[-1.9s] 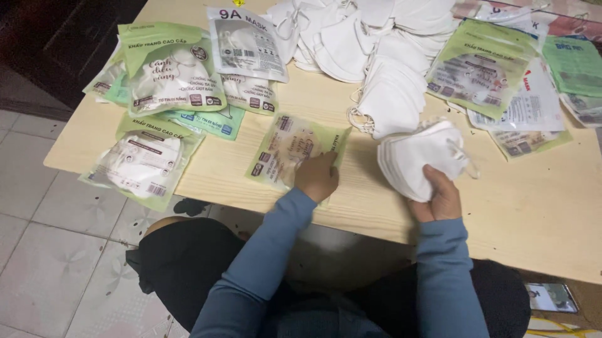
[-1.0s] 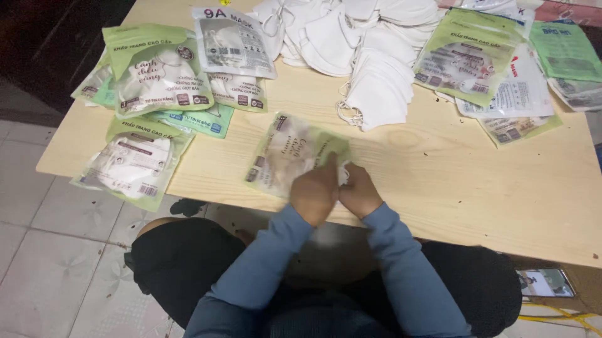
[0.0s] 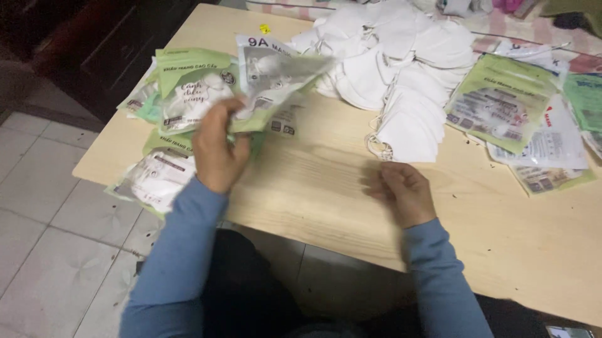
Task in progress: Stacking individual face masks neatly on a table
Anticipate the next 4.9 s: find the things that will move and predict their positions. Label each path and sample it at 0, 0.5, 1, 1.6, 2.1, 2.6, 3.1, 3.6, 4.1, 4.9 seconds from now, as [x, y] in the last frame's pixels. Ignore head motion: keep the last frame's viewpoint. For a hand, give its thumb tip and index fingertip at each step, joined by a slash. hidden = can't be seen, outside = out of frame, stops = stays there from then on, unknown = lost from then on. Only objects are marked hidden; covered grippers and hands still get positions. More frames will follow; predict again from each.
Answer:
green plastic mask pouch: [277, 89] [254, 60] stops
white face mask: [410, 141] [404, 140] [397, 147] [367, 168] [363, 165] [351, 157] hidden hidden hidden hidden
white face mask: hidden hidden hidden [405, 129] [404, 131] [395, 152] [364, 164] [363, 161] [360, 160] hidden
white face mask: hidden hidden hidden hidden hidden hidden [406, 122] [402, 125] [402, 128] [364, 160]
left hand: [241, 128]/[242, 107] [353, 162]/[353, 141] [350, 126]/[348, 120] [349, 145]/[356, 144] [348, 142]/[353, 143] [339, 139]/[345, 139] [350, 141]/[355, 140] [348, 138]/[354, 140] stops
right hand: [383, 171]/[382, 164] [407, 144]/[427, 128] [410, 140]/[418, 132] [408, 141]/[432, 122] [411, 142]/[428, 127] [406, 138]/[413, 133] [379, 150]/[382, 149] [404, 144]/[428, 123] [422, 132]/[429, 124] [383, 150]/[384, 146]

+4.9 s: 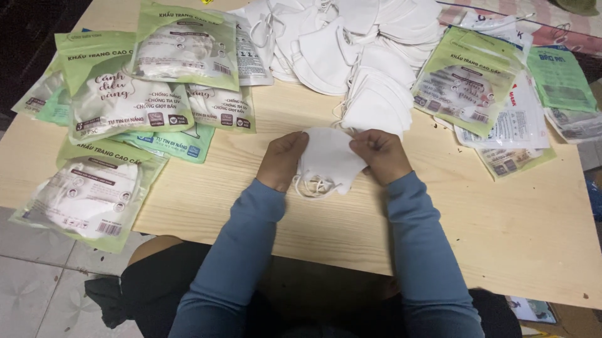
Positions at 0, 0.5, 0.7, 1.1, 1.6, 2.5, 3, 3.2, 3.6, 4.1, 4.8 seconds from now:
white face mask: [331, 159] [334, 159] [332, 159] [326, 159] [310, 152] hidden hidden hidden hidden hidden hidden
white face mask: [374, 113] [374, 113] [371, 118] [370, 120] [349, 145] [333, 159] [324, 160] hidden hidden hidden hidden
white face mask: hidden hidden hidden hidden hidden [375, 115] [371, 127] [341, 153] [335, 156] [333, 159] [328, 163]
left hand: [307, 135]/[315, 134] [309, 138]/[315, 135] [309, 138]/[314, 136] [305, 137]/[311, 135] [302, 133]/[307, 131] [310, 141]/[314, 132] [302, 149]/[298, 125] [311, 144]/[310, 128] [306, 139]/[308, 127] [312, 143]/[313, 132] [309, 153]/[317, 141]
right hand: [352, 145]/[353, 140] [377, 136]/[401, 112] [377, 138]/[404, 114] [396, 126]/[400, 122] [369, 136]/[372, 133] [384, 134]/[408, 111] [393, 125]/[395, 127] [366, 143]/[367, 141] [359, 145]/[360, 142] [366, 132]/[370, 127] [407, 117]/[410, 117]

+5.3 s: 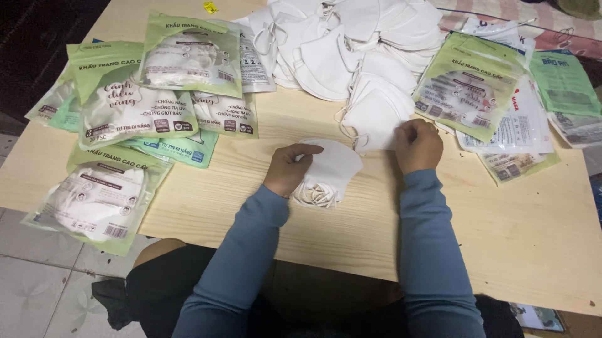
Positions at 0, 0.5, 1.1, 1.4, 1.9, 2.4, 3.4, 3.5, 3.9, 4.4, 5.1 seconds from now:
white face mask: [375, 121] [380, 120] [336, 166] [340, 170] [332, 164] hidden hidden hidden hidden hidden hidden
white face mask: hidden hidden [379, 113] [379, 113] [381, 122] [343, 162] [341, 184] [339, 183] [330, 169] hidden hidden
white face mask: hidden hidden hidden hidden hidden [380, 106] [373, 120] [377, 124] [371, 149] [337, 172] [335, 177]
small bunch of white masks: hidden hidden hidden hidden hidden hidden hidden hidden hidden [375, 103] [358, 107]
left hand: [310, 157]/[321, 149] [315, 151]/[320, 145] [316, 147]/[318, 146] [323, 148]/[326, 149] [310, 145]/[310, 139] [316, 141]/[324, 139] [322, 156]/[322, 154] [321, 159]/[320, 156] [318, 148]/[317, 147] [321, 151]/[323, 143] [322, 154]/[326, 143]
right hand: [399, 132]/[405, 129] [404, 121]/[410, 120] [359, 143]/[357, 139] [383, 134]/[410, 113] [403, 119]/[408, 118] [363, 150]/[365, 148] [372, 133]/[393, 109] [379, 137]/[398, 115] [388, 138]/[395, 135] [355, 155]/[356, 150] [372, 108]/[390, 93]

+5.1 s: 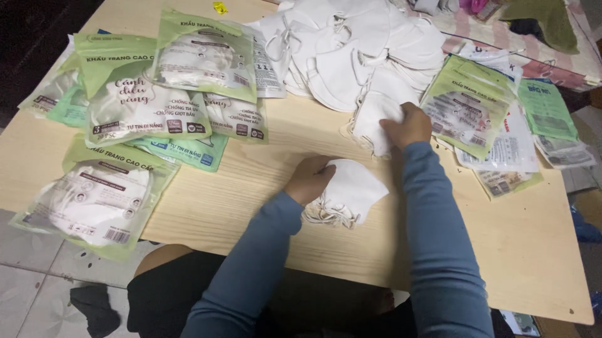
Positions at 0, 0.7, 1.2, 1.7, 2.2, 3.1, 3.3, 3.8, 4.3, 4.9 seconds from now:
white face mask: [354, 188] [356, 188] [359, 186] [335, 188] hidden hidden hidden hidden hidden hidden
small bunch of white masks: [378, 120] [408, 166] [467, 169] [467, 169] [467, 169] [467, 169] [467, 169] [467, 169] [424, 167] [432, 168]
white face mask: hidden hidden [406, 155] [370, 180] [354, 184] [359, 187] [356, 188] [354, 192] [352, 186] [353, 191]
left hand: [339, 164]/[341, 153] [333, 165]/[333, 156] [336, 165]/[340, 158] [335, 162]/[338, 160] [342, 160]/[345, 158] [336, 157]/[341, 156] [335, 158]/[338, 154] [352, 169]/[355, 163] [338, 162]/[342, 154] [332, 171]/[345, 164]
right hand: [382, 121]/[400, 108] [402, 161]/[413, 147] [423, 145]/[432, 140] [379, 160]/[385, 153] [364, 163]/[371, 152] [370, 168]/[376, 164] [364, 169]/[369, 164] [358, 166]/[362, 161] [401, 162]/[426, 139] [418, 147]/[434, 141]

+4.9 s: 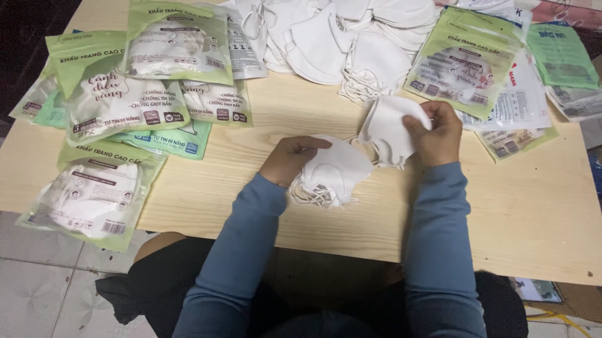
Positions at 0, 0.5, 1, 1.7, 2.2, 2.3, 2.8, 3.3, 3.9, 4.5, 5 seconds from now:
white face mask: hidden hidden hidden [386, 134] [389, 133] [388, 132] [383, 130] [367, 150] [332, 161] stops
white face mask: hidden hidden hidden hidden hidden hidden hidden hidden [406, 134] [387, 132] [397, 115]
left hand: [313, 149]/[326, 141] [315, 151]/[326, 144] [316, 134]/[324, 142] [322, 141]/[323, 142] [311, 135]/[309, 125] [312, 134]/[309, 123] [319, 136]/[327, 134] [313, 139]/[321, 140] [311, 136]/[322, 139] [308, 131]/[317, 134] [309, 136]/[316, 136]
right hand: [406, 115]/[422, 106] [412, 114]/[425, 110] [396, 118]/[402, 115] [387, 129]/[407, 110] [386, 138]/[420, 110] [387, 139]/[418, 112] [395, 136]/[397, 133] [381, 134]/[381, 127] [346, 147]/[345, 148] [397, 131]/[405, 118] [409, 117]/[414, 116]

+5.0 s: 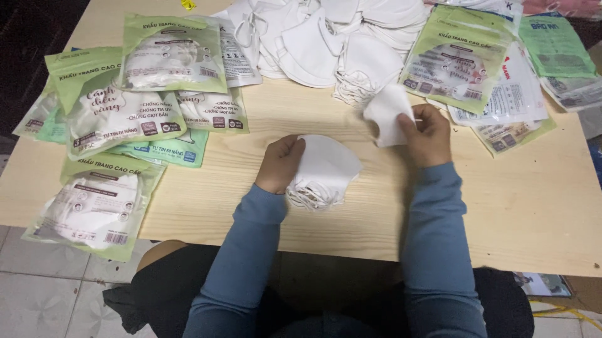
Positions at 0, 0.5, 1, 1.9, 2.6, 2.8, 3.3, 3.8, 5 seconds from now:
white face mask: [389, 115] [328, 163] [330, 168] [330, 165] [313, 145] [303, 146] [318, 147] [308, 139] hidden
small stack of white masks: [368, 66] [368, 66] [365, 72] [381, 126] [377, 129] [374, 128] [384, 113] stops
white face mask: hidden hidden hidden hidden hidden hidden [375, 141] [379, 142] [332, 158]
left hand: [303, 140]/[310, 140] [304, 138]/[314, 135] [320, 144]/[317, 140] [318, 144]/[320, 138] [276, 129]/[279, 123] [264, 129]/[268, 127] [293, 133]/[301, 121] [286, 124]/[292, 111] [308, 141]/[317, 134]
right hand: [402, 116]/[407, 115] [338, 150]/[341, 141] [359, 103]/[370, 82] [390, 165]/[388, 153] [376, 129]/[401, 96] [374, 130]/[400, 94] [392, 131]/[398, 124] [396, 136]/[401, 133] [349, 150]/[363, 141]

